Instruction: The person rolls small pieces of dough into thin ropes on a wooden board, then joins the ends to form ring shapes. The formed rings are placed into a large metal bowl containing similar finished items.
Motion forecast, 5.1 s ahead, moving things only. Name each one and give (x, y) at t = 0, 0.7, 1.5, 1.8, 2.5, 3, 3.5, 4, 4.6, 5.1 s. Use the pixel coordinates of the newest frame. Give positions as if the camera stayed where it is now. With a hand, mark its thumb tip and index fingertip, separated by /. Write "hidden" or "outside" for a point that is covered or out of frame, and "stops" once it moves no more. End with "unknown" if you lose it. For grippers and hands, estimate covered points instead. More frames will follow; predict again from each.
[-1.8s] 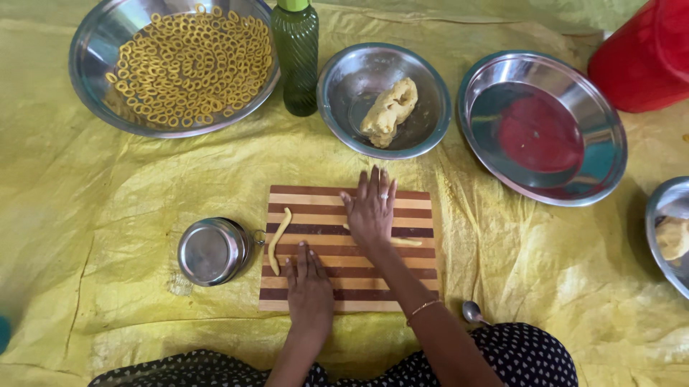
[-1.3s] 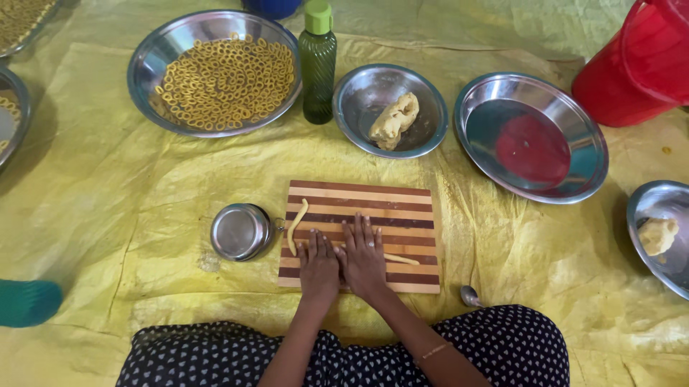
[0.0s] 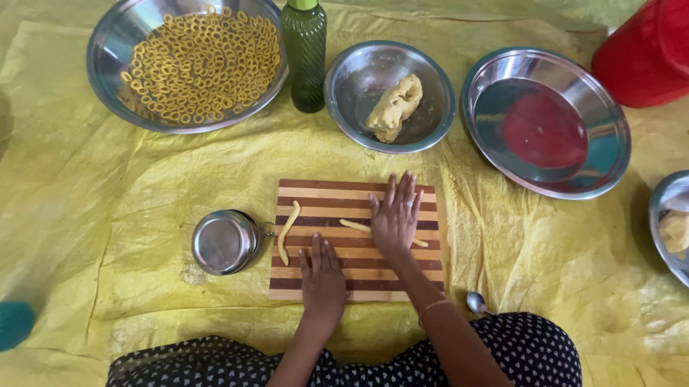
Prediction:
long thin dough rope: (383, 232) (390, 279) (389, 225) (386, 259) (385, 313) (385, 313) (383, 278) (383, 233) (383, 308) (381, 256)
left hand: (346, 294)/(326, 245) (349, 298)/(325, 249) (350, 292)/(325, 242) (349, 296)/(326, 248) (391, 314)/(414, 307) outside/(443, 326) (338, 332)/(323, 285) (336, 331)/(323, 291) (332, 340)/(322, 286) (328, 331)/(321, 308)
right hand: (371, 194)/(395, 173) (398, 250)/(424, 228) (402, 179)/(426, 159) (396, 228)/(419, 205) (353, 205)/(384, 167) (387, 177)/(416, 142) (325, 234)/(348, 205) (337, 180)/(360, 155) (317, 276)/(333, 241) (327, 220)/(349, 192)

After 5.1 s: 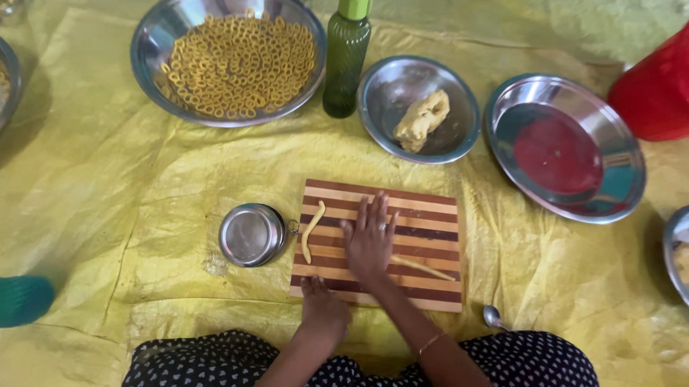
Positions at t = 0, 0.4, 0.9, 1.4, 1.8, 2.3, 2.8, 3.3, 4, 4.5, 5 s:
long thin dough rope: (401, 260) (396, 223) (399, 292) (397, 263) (397, 251) (401, 298) (408, 244) (400, 247) (404, 232) (395, 257) (391, 290)
left hand: (339, 332)/(332, 309) (337, 315)/(335, 310) (344, 330)/(338, 308) (337, 328)/(332, 312) (337, 327)/(335, 321) (338, 339)/(329, 315) (334, 327)/(325, 314) (328, 327)/(322, 312) (335, 326)/(324, 317) (335, 329)/(327, 314) (343, 337)/(343, 305)
right hand: (345, 222)/(367, 197) (348, 175)/(369, 153) (329, 273)/(346, 238) (381, 228)/(403, 202) (381, 202)/(402, 179) (383, 273)/(409, 242) (424, 214)/(451, 192) (400, 233)/(420, 205) (385, 193)/(408, 174) (363, 234)/(385, 209) (323, 263)/(346, 229)

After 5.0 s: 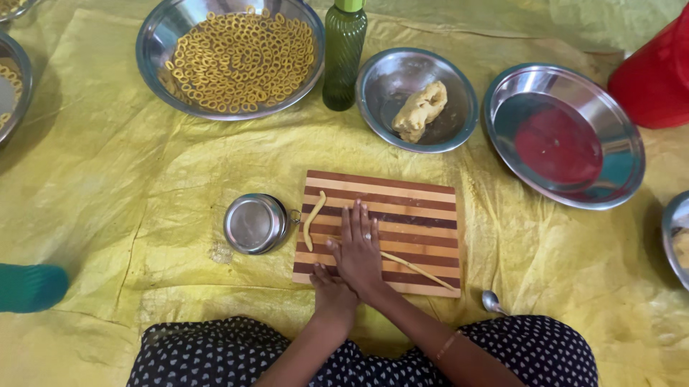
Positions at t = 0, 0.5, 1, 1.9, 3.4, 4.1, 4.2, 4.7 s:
long thin dough rope: (393, 258) (394, 224) (399, 261) (397, 218) (388, 218) (366, 268) (366, 268) (361, 271)
left hand: (347, 310)/(346, 281) (339, 310)/(327, 290) (348, 313)/(355, 287) (339, 322)/(324, 294) (343, 316)/(330, 297) (348, 313)/(334, 292) (344, 302)/(334, 285) (341, 281)/(339, 269)
right hand: (328, 238)/(349, 207) (341, 165)/(364, 144) (332, 244)/(351, 210) (434, 190)/(459, 167) (379, 194)/(403, 175) (406, 260)/(403, 250) (430, 268)/(431, 256) (403, 271)/(401, 262)

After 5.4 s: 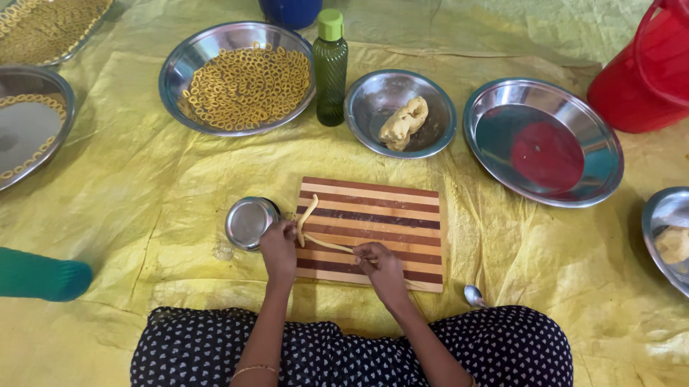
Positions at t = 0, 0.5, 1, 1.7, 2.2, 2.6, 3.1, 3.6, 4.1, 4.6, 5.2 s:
long thin dough rope: (347, 249) (348, 249) (352, 252) (358, 243) (367, 243) (377, 233) (381, 240) (385, 239) (389, 248) (387, 232) (383, 227)
left hand: (293, 228)/(293, 222) (298, 229)/(298, 224) (301, 236)/(293, 224) (325, 245)/(329, 241) (368, 261)/(366, 264) (339, 242)/(341, 235) (333, 240)/(335, 234) (335, 241)/(337, 236) (334, 241)/(336, 239) (354, 301)/(351, 270) (360, 308)/(355, 279)
right hand: (358, 260)/(356, 252) (357, 255)/(353, 249) (357, 260)/(355, 251) (373, 248)/(369, 240) (394, 232)/(391, 208) (393, 240)/(392, 224) (410, 234)/(415, 228) (426, 236)/(428, 224) (427, 233)/(441, 231) (360, 211)/(379, 188) (364, 196)/(384, 178)

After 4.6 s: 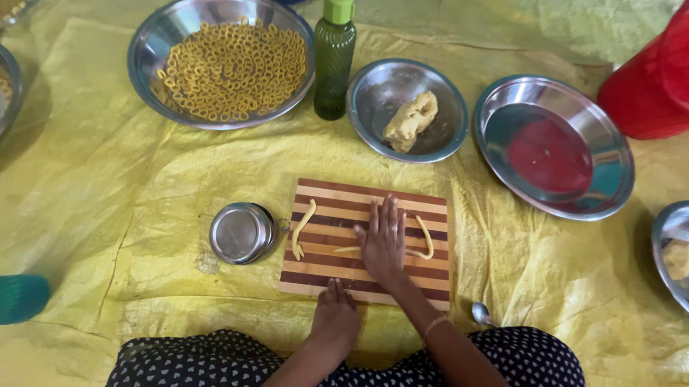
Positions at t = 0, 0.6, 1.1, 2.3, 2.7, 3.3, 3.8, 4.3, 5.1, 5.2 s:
long thin dough rope: (385, 249) (381, 243) (379, 263) (384, 241) (381, 261) (372, 238) (372, 235) (362, 262) (353, 236) (355, 246)
left hand: (348, 324)/(344, 288) (354, 331)/(348, 297) outside/(447, 339) (346, 328)/(338, 314) (353, 323)/(347, 296) (345, 324)/(335, 301) (344, 333)/(333, 305) (354, 330)/(344, 303) (351, 337)/(344, 313) (351, 335)/(349, 311)
right hand: (356, 225)/(376, 199) (360, 208)/(382, 188) (379, 210)/(404, 192) (322, 182)/(342, 158) (316, 243)/(337, 215) (351, 208)/(367, 184) (342, 203)/(356, 178) (338, 269)/(351, 236) (320, 197)/(340, 173) (323, 215)/(342, 189)

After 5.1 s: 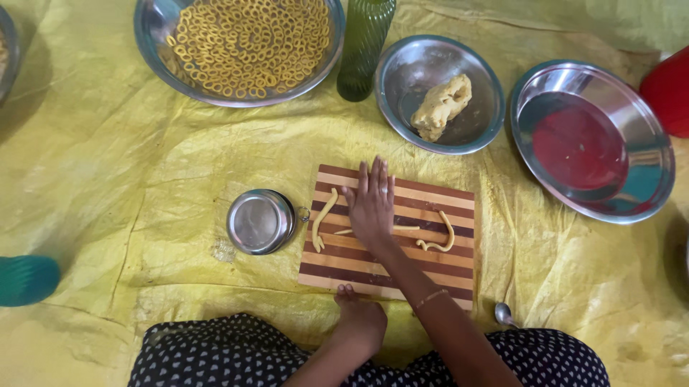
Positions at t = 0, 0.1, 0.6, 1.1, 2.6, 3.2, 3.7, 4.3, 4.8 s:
long thin dough rope: (376, 228) (377, 239) (379, 268) (374, 223) (376, 260) stops
short curled dough piece: (448, 239) (448, 239) (448, 239) (448, 239) (458, 239) (453, 231) (466, 226) (468, 233) (468, 233)
left hand: (369, 332)/(361, 307) (370, 330)/(366, 305) (361, 331)/(361, 297) (360, 334)/(354, 318) (351, 332)/(345, 317) (351, 335)/(347, 316) (350, 338)/(344, 320) stops
right hand: (344, 186)/(365, 160) (347, 205)/(368, 178) (337, 266)/(352, 230) (328, 174)/(349, 143) (477, 243)/(483, 232) (452, 241)/(460, 225) (473, 234)/(473, 225) (451, 248)/(444, 242) (423, 261)/(426, 259)

